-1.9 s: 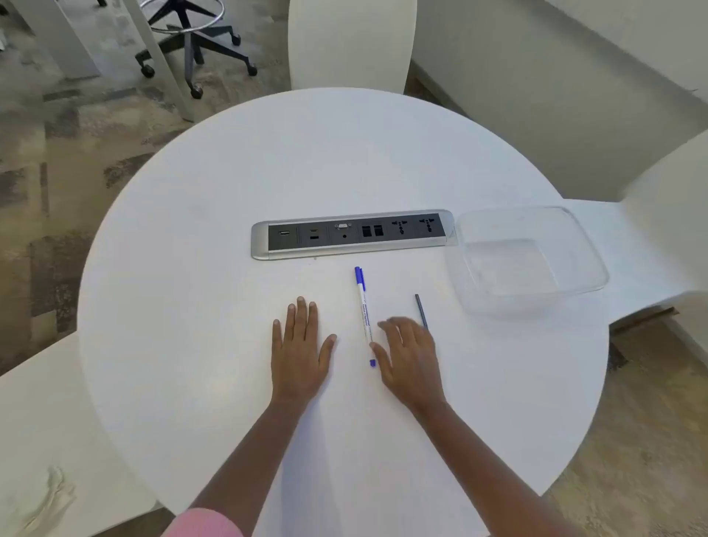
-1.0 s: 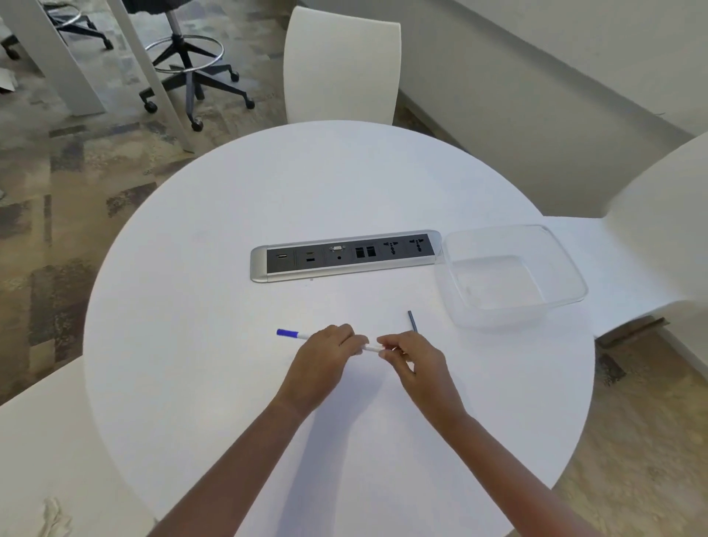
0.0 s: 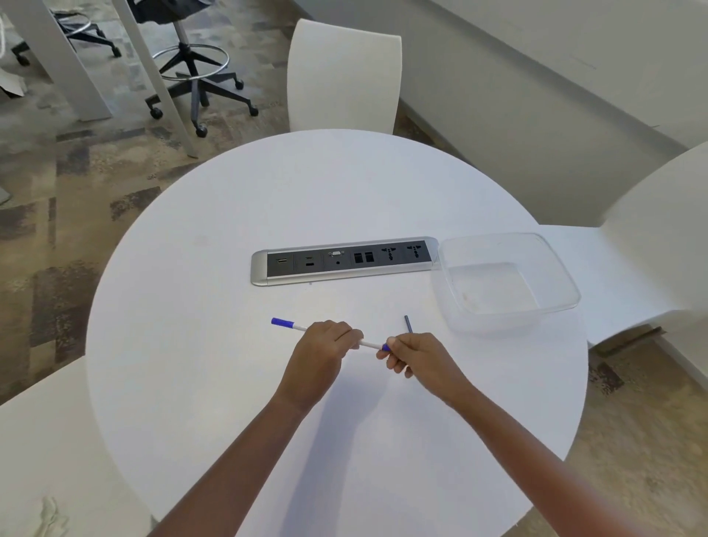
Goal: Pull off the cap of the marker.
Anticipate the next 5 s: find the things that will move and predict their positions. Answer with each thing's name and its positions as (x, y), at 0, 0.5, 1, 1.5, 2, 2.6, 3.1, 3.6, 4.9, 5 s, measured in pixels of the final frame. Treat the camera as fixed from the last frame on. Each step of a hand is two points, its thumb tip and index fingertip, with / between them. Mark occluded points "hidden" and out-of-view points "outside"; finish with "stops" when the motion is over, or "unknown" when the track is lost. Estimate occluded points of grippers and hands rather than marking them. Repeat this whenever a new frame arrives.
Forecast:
right hand: (387, 342)/(378, 359) (385, 358)/(388, 362) (386, 353)/(387, 355) (385, 351)/(387, 376) (385, 353)/(389, 351) (383, 347)/(385, 370) (388, 362)/(395, 363) (382, 348)/(385, 374) (390, 359)/(393, 359) (394, 358)/(396, 360)

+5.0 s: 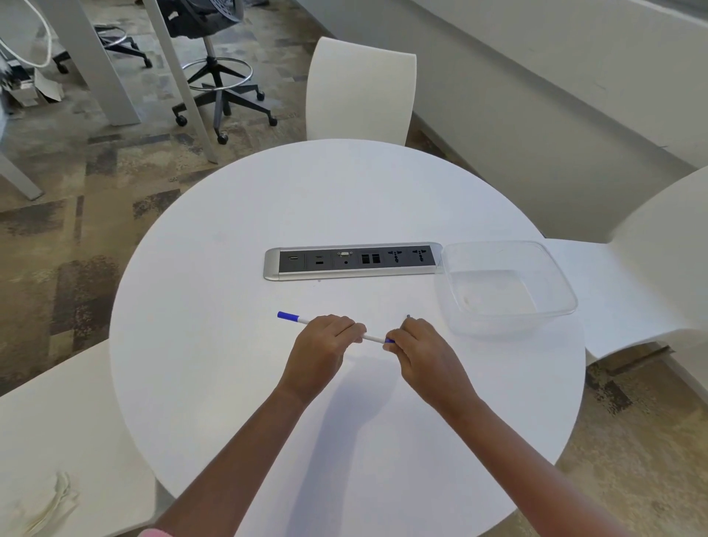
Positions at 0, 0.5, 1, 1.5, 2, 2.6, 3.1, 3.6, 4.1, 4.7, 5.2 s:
white marker with blue cap: (332, 328) (329, 324) (328, 328) (326, 325) (330, 325) (328, 326) (327, 326) (327, 327) (326, 321) (318, 316) (315, 317)
small blue marker end cap: (389, 341) (390, 341) (386, 341) (388, 340) (389, 340) (390, 341) (386, 340) (387, 338) (387, 337) (381, 328) (379, 328)
left hand: (344, 340)/(357, 339) (342, 340)/(355, 336) (341, 342)/(353, 338) (342, 339)/(352, 335) (341, 338)/(354, 336) (341, 340)/(353, 335) (342, 339)/(353, 335) (340, 339)/(352, 336) (339, 337)/(351, 333) (333, 327)/(343, 324) (329, 328)/(340, 325)
right hand: (394, 349)/(396, 350) (390, 328)/(385, 358) (391, 346)/(397, 349) (382, 344)/(386, 347) (389, 334)/(392, 361) (388, 345)/(394, 346) (385, 334)/(383, 363) (392, 333)/(386, 350) (383, 340)/(386, 342) (391, 320)/(386, 344) (388, 330)/(386, 336)

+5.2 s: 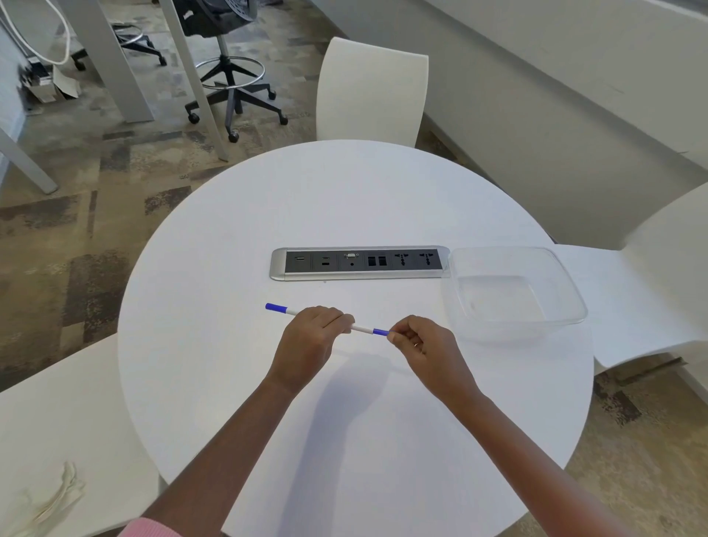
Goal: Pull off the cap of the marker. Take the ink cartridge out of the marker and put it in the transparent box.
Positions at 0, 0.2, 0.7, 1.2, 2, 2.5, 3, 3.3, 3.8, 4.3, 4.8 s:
white marker with blue cap: (320, 319) (318, 320) (307, 327) (314, 330) (391, 326) (380, 326) (379, 329) (381, 328) (385, 328) (385, 332) (396, 306)
small blue marker end cap: (383, 332) (385, 335) (402, 347) (403, 353) hidden hidden hidden hidden hidden hidden hidden
left hand: (333, 330)/(344, 328) (333, 332)/(342, 329) (323, 332)/(329, 336) (326, 345)/(336, 345) (346, 367)/(369, 350) (333, 361)/(316, 329) (328, 364)/(316, 334) stops
right hand: (392, 334)/(390, 340) (400, 328)/(394, 350) (413, 350)/(408, 354) (407, 360)/(410, 357) (385, 324)/(375, 331) (376, 332)/(374, 328) (376, 336)/(375, 334) (377, 335)/(377, 335) (379, 334)/(376, 328) (377, 339)/(376, 336) (388, 311)/(386, 310)

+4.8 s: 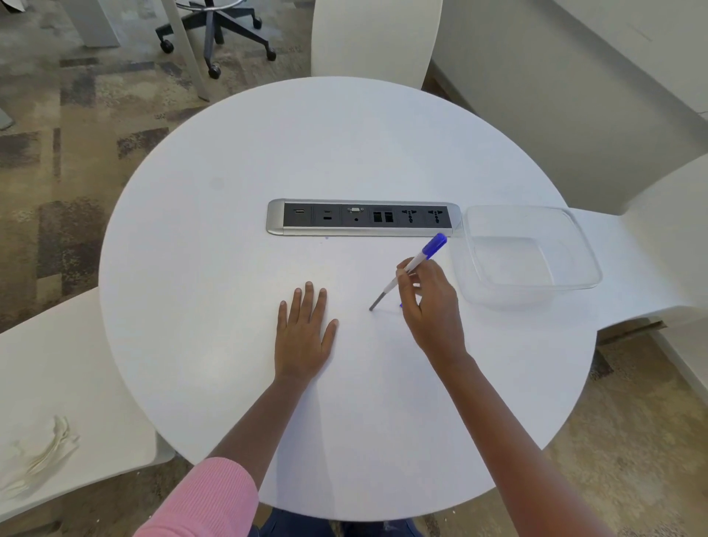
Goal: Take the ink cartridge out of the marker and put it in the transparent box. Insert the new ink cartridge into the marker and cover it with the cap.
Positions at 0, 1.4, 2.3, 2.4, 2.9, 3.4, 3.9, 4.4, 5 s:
white marker with blue cap: (412, 266) (362, 304) stops
black ink cartridge: (377, 301) (386, 280) (390, 262) (400, 247) (504, 238) (500, 262) (506, 263) stops
left hand: (332, 320)/(318, 296) (331, 321)/(320, 297) (336, 308)/(327, 280) (337, 310)/(328, 280) (350, 295)/(333, 278) (351, 297)/(334, 283) (351, 296)/(334, 279) (340, 312)/(329, 292) (337, 303)/(329, 276)
right hand: (404, 271)/(400, 270) (357, 302)/(363, 298) (398, 270)/(395, 264) (410, 255)/(404, 250) (520, 234)/(512, 235) (514, 256)/(500, 259) (521, 224)/(511, 223) (399, 291)/(394, 290) (373, 315)/(375, 301)

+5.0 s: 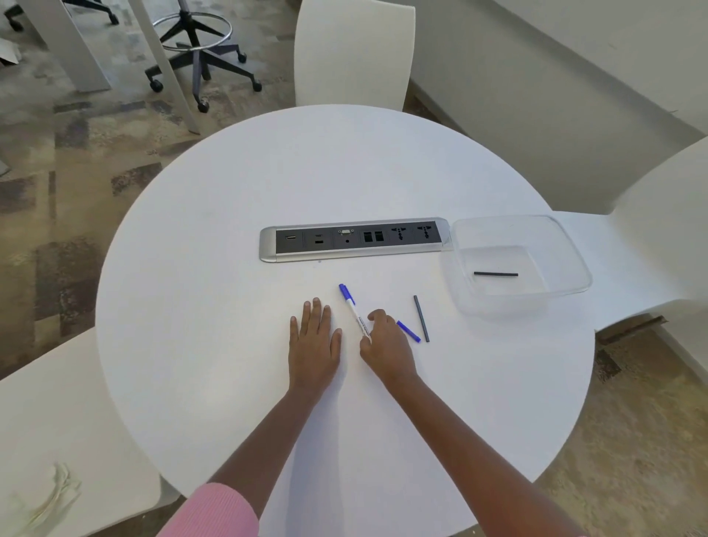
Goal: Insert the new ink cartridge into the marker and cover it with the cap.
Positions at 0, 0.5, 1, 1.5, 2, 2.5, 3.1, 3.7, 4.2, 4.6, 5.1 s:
white marker with blue cap: (363, 324) (346, 311) (336, 306) (339, 300) (346, 299) (344, 301) (342, 298) (335, 301) stops
small blue marker end cap: (408, 331) (408, 331) (408, 331) (408, 331) (408, 331) (408, 331) (408, 331) (407, 323) (393, 297) (397, 298) (398, 300)
dark blue ink cartridge: (421, 318) (421, 318) (422, 311) (415, 274) (413, 274) (412, 275) hidden hidden hidden hidden hidden
left hand: (334, 326)/(324, 300) (350, 308)/(365, 317) (336, 301)/(341, 303) (336, 296)/(341, 296) (345, 295)/(353, 296) (343, 295)/(353, 297) (341, 293)/(347, 294) (334, 296)/(340, 297) (335, 294)/(343, 296) stops
right hand: (370, 336)/(371, 321) (370, 315)/(366, 318) (429, 318)/(428, 308) (413, 277)/(413, 272) (407, 277)/(407, 275) (407, 276)/(408, 274) (410, 301)/(400, 287) (418, 333)/(412, 331) (406, 305)/(396, 295) (410, 303)/(396, 290) (399, 304)/(393, 285)

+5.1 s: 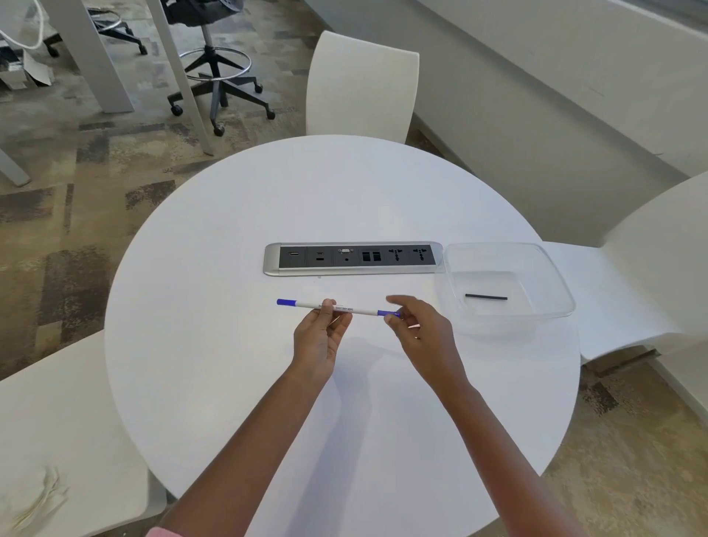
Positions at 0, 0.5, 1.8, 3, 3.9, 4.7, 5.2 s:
left hand: (331, 302)/(338, 304) (331, 301)/(338, 302) (338, 302)/(347, 303) (338, 298)/(343, 296) (338, 302)/(346, 302) (340, 300)/(346, 296) (348, 300)/(356, 301)
right hand: (390, 316)/(385, 299) (391, 314)/(390, 306) (397, 318)/(387, 334) (394, 317)/(396, 321) (391, 323)/(396, 328) (394, 322)/(395, 321) (398, 327)/(396, 345)

